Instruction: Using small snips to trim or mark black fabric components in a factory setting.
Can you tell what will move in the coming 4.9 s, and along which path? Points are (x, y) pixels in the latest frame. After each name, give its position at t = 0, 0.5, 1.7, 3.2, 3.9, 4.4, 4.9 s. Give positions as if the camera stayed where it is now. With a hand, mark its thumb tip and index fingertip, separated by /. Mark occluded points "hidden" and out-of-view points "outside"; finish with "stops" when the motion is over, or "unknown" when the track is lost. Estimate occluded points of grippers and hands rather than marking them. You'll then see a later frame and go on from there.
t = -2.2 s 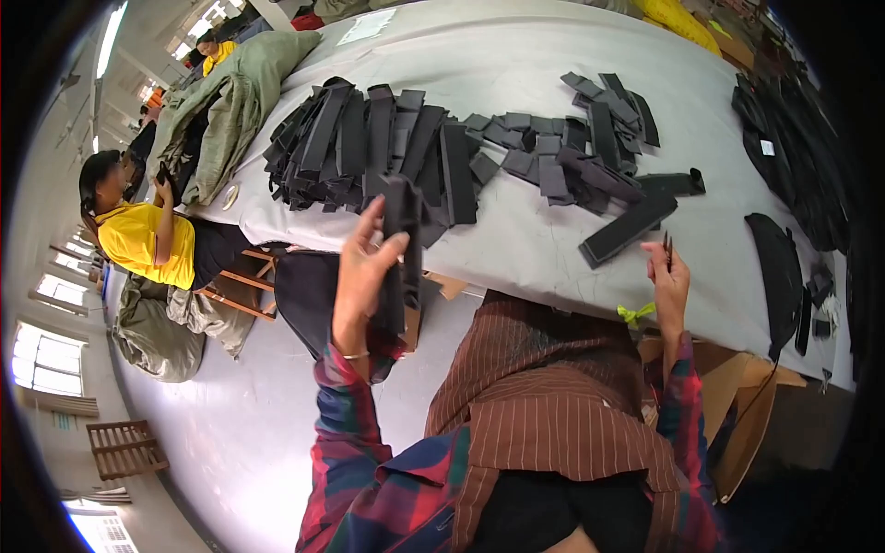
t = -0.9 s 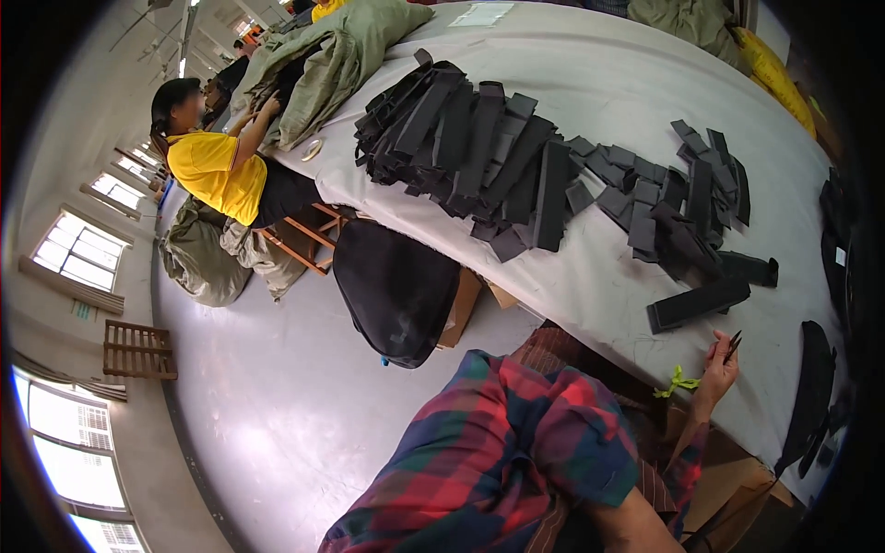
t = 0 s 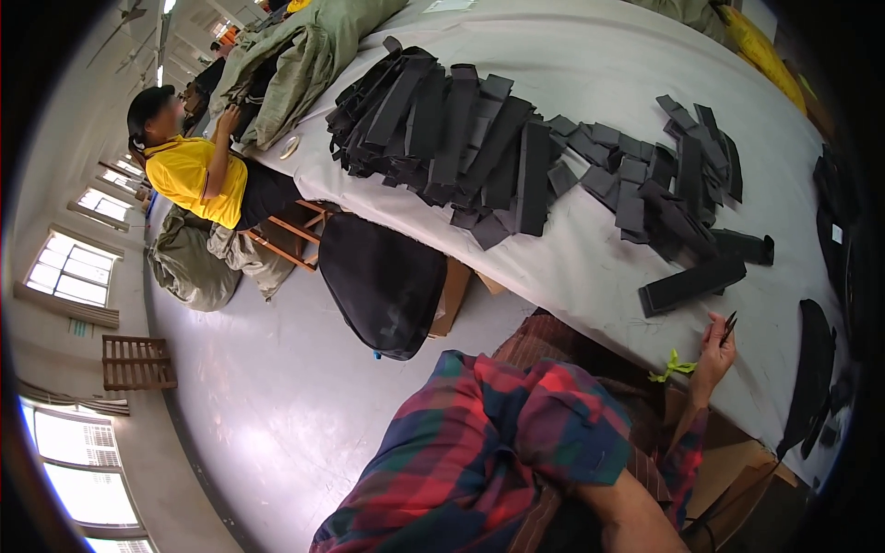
small snips with neon green ribbon: (727, 329) (722, 331) (726, 336) (722, 317) (717, 311) (721, 309) (705, 317)
black fabric strap with gray backing: (691, 285) (691, 285) (691, 285) (677, 326) (673, 320) (669, 325) (640, 334)
black fabric strap: (532, 180) (532, 180) (548, 166) (547, 172) (527, 165) (525, 178) (525, 178)
black fabric strap: (679, 221) (679, 221) (679, 221) (671, 235) (681, 242) stops
black fabric strap with curled end: (740, 247) (740, 247) (740, 247) (740, 247) (740, 247) (740, 247) (718, 299)
left hand: outside outside (538, 211)/(534, 210) (546, 231)/(569, 209) (491, 215)/(531, 196) (624, 302)/(644, 286) (657, 327)/(665, 307)
right hand: (719, 319)/(708, 315) (715, 319)/(704, 315) (721, 321)/(706, 319) (700, 308)/(709, 297) (694, 306)/(702, 297) (697, 304)/(706, 290) (694, 308)/(696, 294)

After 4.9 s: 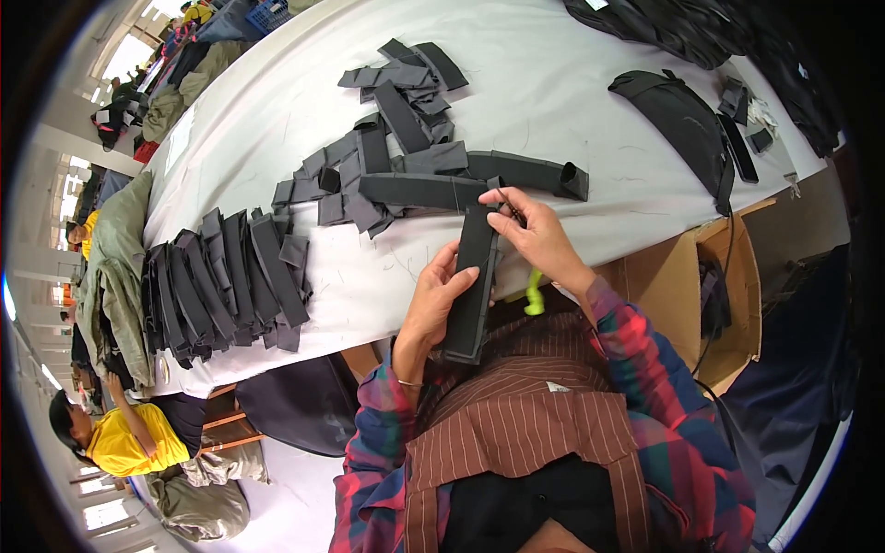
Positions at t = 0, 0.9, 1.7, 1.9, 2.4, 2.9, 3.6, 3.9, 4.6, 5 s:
small snips with neon green ribbon: (510, 212) (504, 209) (488, 214) (464, 215) (462, 221) (469, 238) (445, 269) (438, 279) (430, 296) (434, 295)
black fabric strap with gray backing: (472, 282) (474, 288) (437, 273) (434, 281) (410, 285) (436, 302) (440, 310) (445, 315) stops
black fabric strap: (422, 191) (424, 209) (426, 214) stops
black fabric strap with curled end: (527, 173) (512, 195) stops
left hand: (474, 267)/(473, 240) (465, 300)/(478, 258) (420, 245)/(443, 222) (420, 254)/(443, 235) (384, 261)/(410, 236) (407, 286)/(420, 252) (404, 290)/(426, 268) (409, 293)/(434, 276) (392, 284)/(421, 269) (397, 284)/(427, 268)
right hand: (489, 218)/(483, 203) (516, 213)/(502, 200) (491, 221)/(482, 203) (470, 215)/(465, 205) (464, 225)/(460, 211) (470, 247)/(461, 228) (450, 278)/(444, 259) (451, 279)/(447, 266) (442, 297)/(440, 288) (446, 296)/(441, 284)

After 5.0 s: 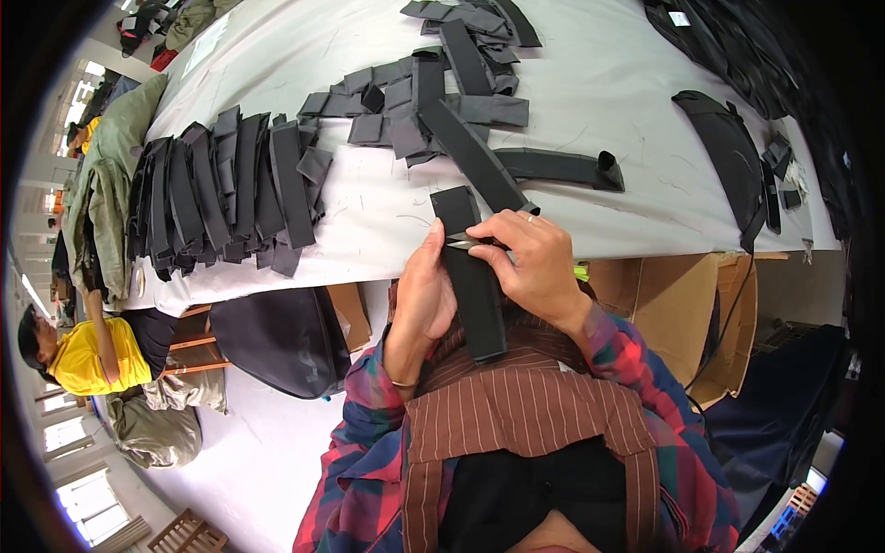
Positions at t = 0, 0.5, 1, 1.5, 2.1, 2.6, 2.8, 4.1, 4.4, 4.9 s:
small snips with neon green ribbon: (472, 242) (470, 244) (478, 260) (482, 253) (510, 246) (535, 235) (534, 229) (569, 233) (597, 158) (540, 86)
black fabric strap with gray backing: (470, 275) (477, 284) (481, 294) (481, 292) (477, 291) (478, 294) (479, 290) (464, 197) (484, 208) (472, 205)
left hand: (431, 222)/(464, 213) (421, 227)/(472, 226) (437, 239)/(490, 245) (439, 246)/(440, 212) (432, 248)/(463, 224) (440, 253)/(489, 254) (458, 247)/(497, 260) (324, 215)/(357, 177) (354, 232)/(385, 207) (463, 292)/(474, 262)
right hand: (482, 246)/(482, 232) (487, 246)/(488, 235) (490, 261)/(490, 248) (493, 260)/(495, 247) (513, 251)/(513, 237) (522, 246)/(526, 229) (520, 228)/(528, 211) (554, 238)/(543, 236) (580, 172)/(572, 168) (511, 102)/(506, 105)

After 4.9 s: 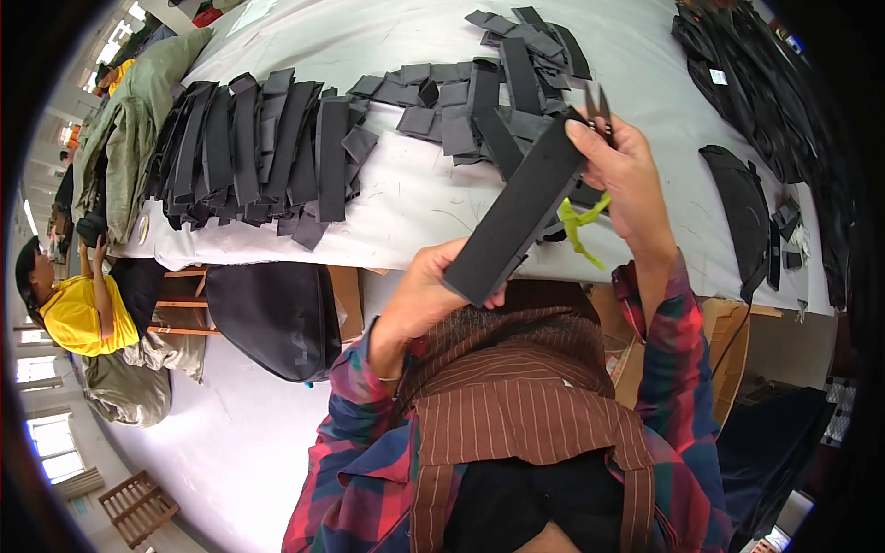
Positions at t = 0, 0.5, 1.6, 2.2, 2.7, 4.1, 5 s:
small snips with neon green ribbon: (600, 116) (511, 224) (514, 252) (492, 242) (505, 299) (536, 247) (508, 257)
black fabric strap with gray backing: (519, 210) (482, 205) (486, 199) (465, 267) (434, 194) (447, 191) (435, 194)
left hand: (493, 291)/(508, 265) (490, 262)/(506, 251) (487, 272)/(504, 259) (449, 274)/(457, 247) (446, 242)/(437, 236) (451, 227)/(448, 224) (441, 226)/(439, 225)
right hand: (573, 124)/(566, 126) (507, 231)/(506, 212) (514, 252)/(504, 239) (484, 244)/(480, 240) (495, 282)/(467, 273) (512, 263)/(515, 234) (502, 266)/(513, 251)

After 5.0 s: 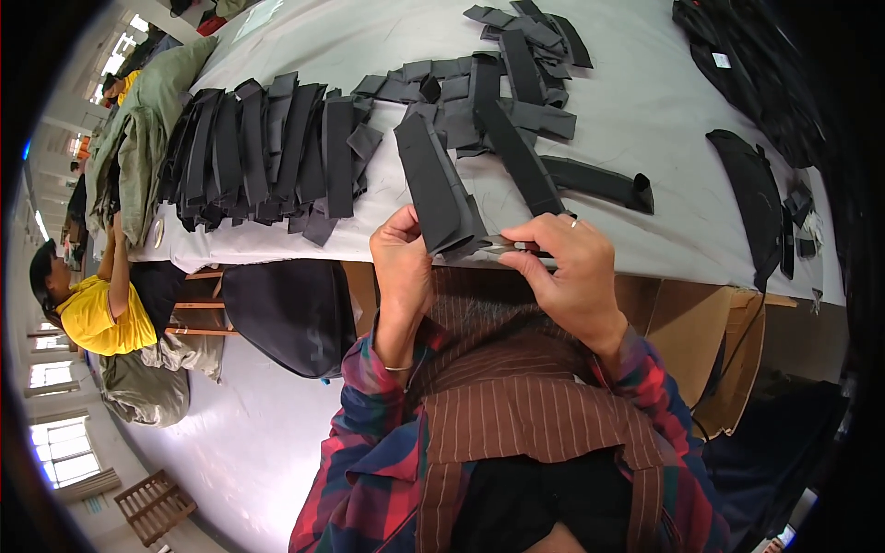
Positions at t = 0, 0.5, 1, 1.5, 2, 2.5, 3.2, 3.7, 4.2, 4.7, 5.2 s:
small snips with neon green ribbon: (512, 246) (518, 232) (501, 239) (520, 239) (505, 234) (501, 240) (511, 245) (517, 239) (513, 244) (529, 239) (522, 263)
black fabric strap with gray backing: (438, 187) (424, 184) (414, 188) (414, 189) (420, 186) (418, 187) (433, 194) (439, 199) (431, 192) (437, 196) (446, 199)
left hand: (446, 218)/(443, 217) (438, 211)/(435, 205) (431, 215)/(431, 203) (436, 218)/(434, 207) (442, 217)/(440, 204) (439, 218)/(437, 204) (450, 224)/(450, 212) (451, 219)/(451, 208) (452, 217)/(452, 206) (454, 219)/(454, 210) (458, 222)/(458, 210)
right hand: (506, 255)/(516, 239) (505, 246)/(484, 226) (496, 251)/(482, 224) (511, 248)/(506, 221) (512, 241)/(505, 220) (502, 248)/(499, 225) (491, 250)/(488, 224) (503, 243)/(508, 224) (513, 250)/(513, 234) (519, 244)/(525, 230) (518, 264)/(504, 240)

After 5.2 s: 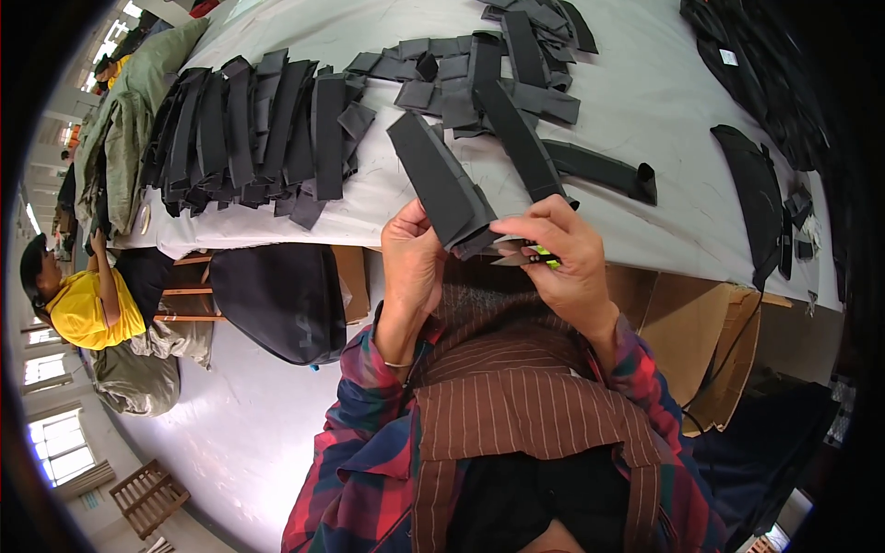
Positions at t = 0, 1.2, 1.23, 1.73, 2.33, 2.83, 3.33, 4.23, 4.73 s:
small snips with neon green ribbon: (521, 252) (544, 201) (541, 199) (508, 216) (512, 240) (500, 222) (515, 189) (477, 243) (464, 245)
black fabric strap with gray backing: (442, 182) (475, 281) (474, 281) (456, 293) (447, 297) (462, 263) (469, 266) (462, 270) (466, 278)
left hand: (454, 207)/(455, 194) (483, 219)/(481, 214) (480, 220)/(479, 214) (478, 236)/(478, 228) (480, 248)/(480, 248) (469, 195)/(478, 179) (451, 199)/(467, 201) (448, 198)/(446, 209) (460, 208)/(453, 221)
right hand: (517, 252)/(504, 227) (513, 210)/(506, 209) (513, 208)/(506, 204) (521, 221)/(508, 203) (531, 236)/(516, 232) (500, 243)/(491, 207) (499, 195)/(502, 186) (480, 251)/(482, 234) (470, 254)/(473, 239)

